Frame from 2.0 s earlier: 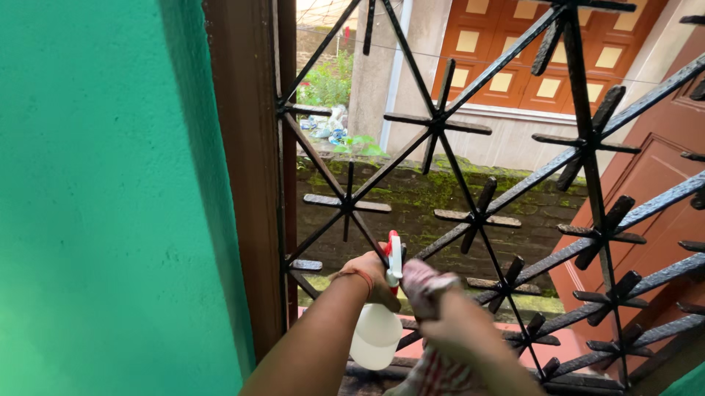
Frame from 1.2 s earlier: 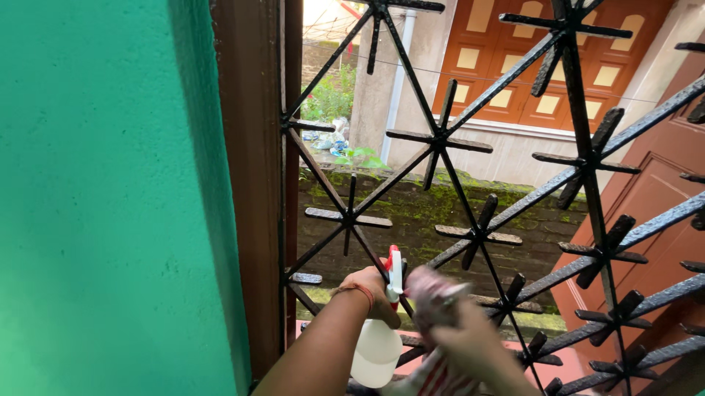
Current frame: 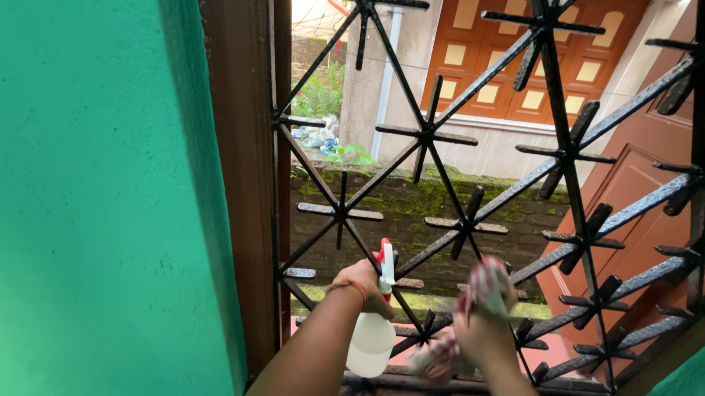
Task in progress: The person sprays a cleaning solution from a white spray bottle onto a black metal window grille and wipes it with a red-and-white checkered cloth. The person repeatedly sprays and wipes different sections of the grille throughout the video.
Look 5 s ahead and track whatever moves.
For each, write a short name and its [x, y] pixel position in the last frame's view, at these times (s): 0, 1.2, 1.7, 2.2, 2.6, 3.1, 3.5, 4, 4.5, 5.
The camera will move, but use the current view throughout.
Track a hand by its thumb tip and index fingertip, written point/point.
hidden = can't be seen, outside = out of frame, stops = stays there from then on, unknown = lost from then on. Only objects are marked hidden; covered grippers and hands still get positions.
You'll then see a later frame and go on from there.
red-and-white checkered cloth: [476, 308] [500, 313] [502, 288] [500, 272] [509, 273] [504, 280] [500, 276] [541, 266] [478, 255] [440, 254]
left hand: [391, 317]/[378, 287] [389, 315]/[377, 296] [386, 319]/[377, 289] [390, 321]/[378, 284] [391, 317]/[379, 269] [389, 320]/[379, 286] [389, 319]/[379, 282] [388, 310]/[375, 297] [389, 320]/[376, 288] [388, 320]/[373, 288]
right hand: [458, 297]/[477, 261] [490, 318]/[495, 302] [499, 263]/[514, 233] [512, 277]/[530, 232] [505, 240]/[507, 229] [515, 282]/[521, 261] [504, 255]/[517, 235] [541, 254]/[531, 233] [479, 271]/[503, 229] [448, 261]/[465, 230]

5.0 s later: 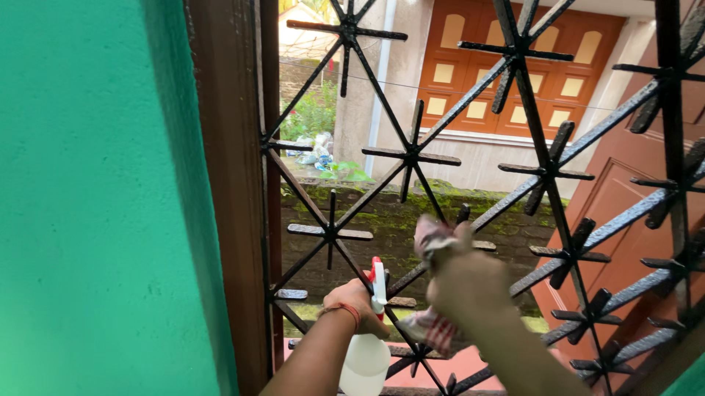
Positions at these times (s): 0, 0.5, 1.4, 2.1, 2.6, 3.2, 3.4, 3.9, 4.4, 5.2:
red-and-white checkered cloth: [435, 270] [482, 266] [413, 321] [418, 332] [418, 334] [411, 355] [392, 361] [387, 369] [389, 370] [414, 366]
left hand: [386, 338]/[371, 305] [389, 335]/[372, 302] [386, 338]/[378, 303] [383, 333]/[373, 307] [382, 332]/[372, 306] [387, 332]/[381, 307] [390, 334]/[374, 318] [384, 328]/[369, 325] [386, 332]/[375, 302] [382, 329]/[374, 304]
right hand: [444, 277]/[460, 245] [474, 249]/[496, 219] [413, 341]/[437, 304] [415, 323]/[418, 300] [420, 353]/[444, 324] [406, 362]/[402, 334] [386, 349]/[383, 329] [388, 348]/[387, 336] [390, 358]/[397, 337] [397, 355]/[403, 347]

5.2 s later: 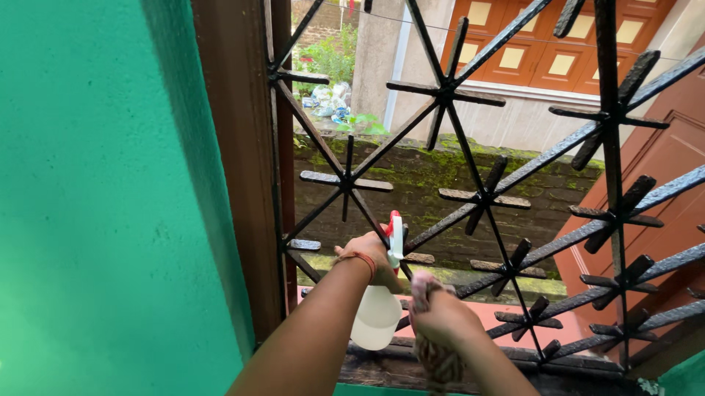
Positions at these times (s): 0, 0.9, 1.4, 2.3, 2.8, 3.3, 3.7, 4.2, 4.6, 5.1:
red-and-white checkered cloth: [428, 324] [437, 304] [438, 309] [437, 265] [418, 288] [427, 283] [420, 276] [426, 278] [423, 264] [422, 276]
left hand: [399, 287]/[391, 261] [399, 290]/[392, 264] [403, 292]/[394, 267] [399, 291]/[391, 245] [403, 295]/[394, 247] [402, 293]/[397, 262] [401, 296]/[395, 255] [408, 289]/[397, 246] [406, 283]/[396, 235] [405, 289]/[396, 235]
right hand: [411, 313]/[418, 305] [434, 289]/[447, 265] [443, 316]/[453, 301] [450, 260]/[448, 240] [412, 293]/[432, 253] [423, 259]/[421, 249] [415, 250]/[427, 241] [417, 260]/[416, 251] [410, 238]/[419, 226] [405, 269]/[414, 243]

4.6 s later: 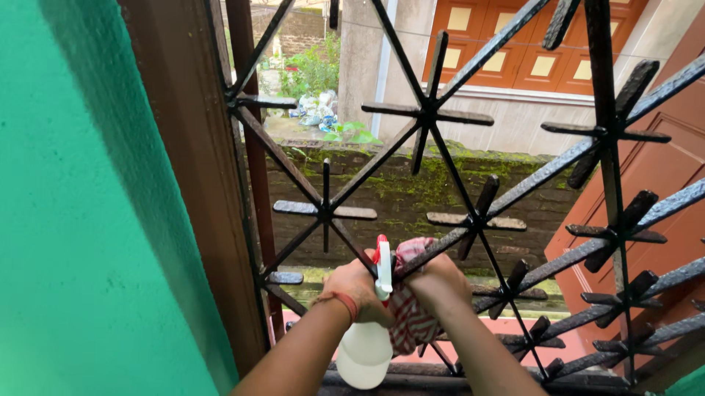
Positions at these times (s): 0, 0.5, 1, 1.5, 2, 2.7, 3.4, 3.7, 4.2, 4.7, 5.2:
white spray bottle with red trigger: [368, 337] [365, 346] [367, 344] [367, 345] stops
red-and-white checkered cloth: [412, 297] [411, 312] [415, 311] [411, 293] [413, 311] [420, 307] [413, 347] [414, 350] [406, 360] [403, 361] [408, 350]
left hand: [393, 323]/[381, 267] [393, 330]/[381, 266] [392, 333]/[374, 272] [392, 334]/[378, 273] [396, 335]/[375, 278] [396, 336]/[373, 278] [398, 340]/[374, 281] [394, 336]/[377, 286] [395, 338]/[380, 283] [397, 341]/[377, 280] [396, 336]/[386, 277]
right hand: [396, 269]/[405, 255] [393, 306]/[401, 275] [401, 288]/[396, 279] [408, 283]/[422, 261] [402, 286]/[399, 280] [421, 298]/[427, 295] [401, 346]/[409, 331] [407, 350]/[421, 334] [396, 341]/[408, 319] [401, 349]/[414, 325] [403, 363]/[412, 332]

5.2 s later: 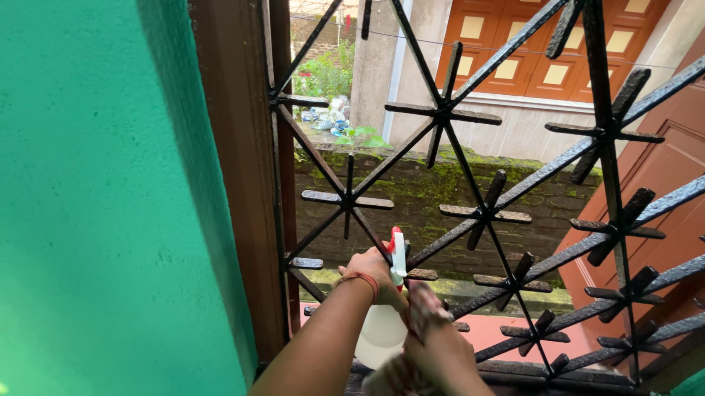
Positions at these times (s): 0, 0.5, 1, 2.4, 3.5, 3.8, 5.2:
red-and-white checkered cloth: [419, 327] [460, 261] [447, 323] [440, 301] [424, 302] [480, 251] [482, 227]
left hand: [408, 308]/[400, 258] [409, 307]/[395, 261] [404, 308]/[391, 257] [402, 311]/[389, 268] [405, 311]/[392, 255] [407, 311]/[390, 269] [405, 311]/[392, 269]
right hand: [413, 337]/[422, 312] [452, 282]/[472, 261] [440, 346]/[446, 324] [440, 312]/[449, 294] [417, 330]/[437, 302] [468, 266]/[489, 248] [466, 237]/[493, 221]

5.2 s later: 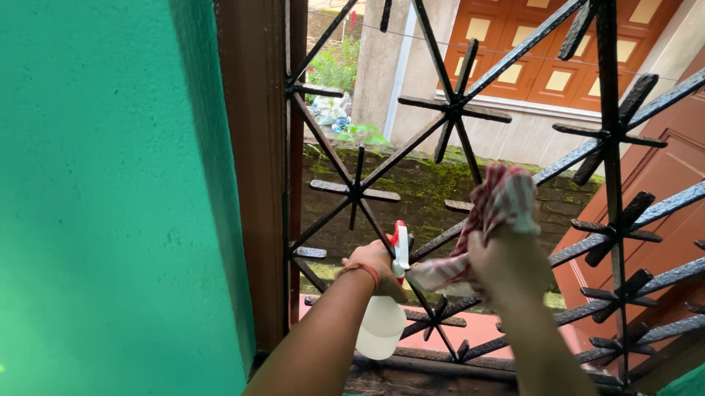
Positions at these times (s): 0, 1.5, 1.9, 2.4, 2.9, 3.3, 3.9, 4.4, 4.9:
red-and-white checkered cloth: [489, 223] [462, 258] [423, 311] [433, 289] [432, 304] [435, 310] [436, 299] [439, 306] [415, 329]
left hand: [408, 303]/[397, 261] [410, 302]/[395, 259] [407, 300]/[398, 243] [408, 299]/[396, 251] [408, 297]/[397, 250] [411, 300]/[386, 249] [406, 297]/[385, 254] [409, 303]/[394, 254] [406, 305]/[392, 258]
right hand: [473, 232]/[500, 218] [447, 275]/[467, 264] [408, 324]/[427, 305] [420, 321]/[436, 301] [441, 288]/[446, 262] [447, 331]/[457, 309] [441, 305]/[449, 285] [441, 293]/[445, 273] [406, 336]/[421, 313]

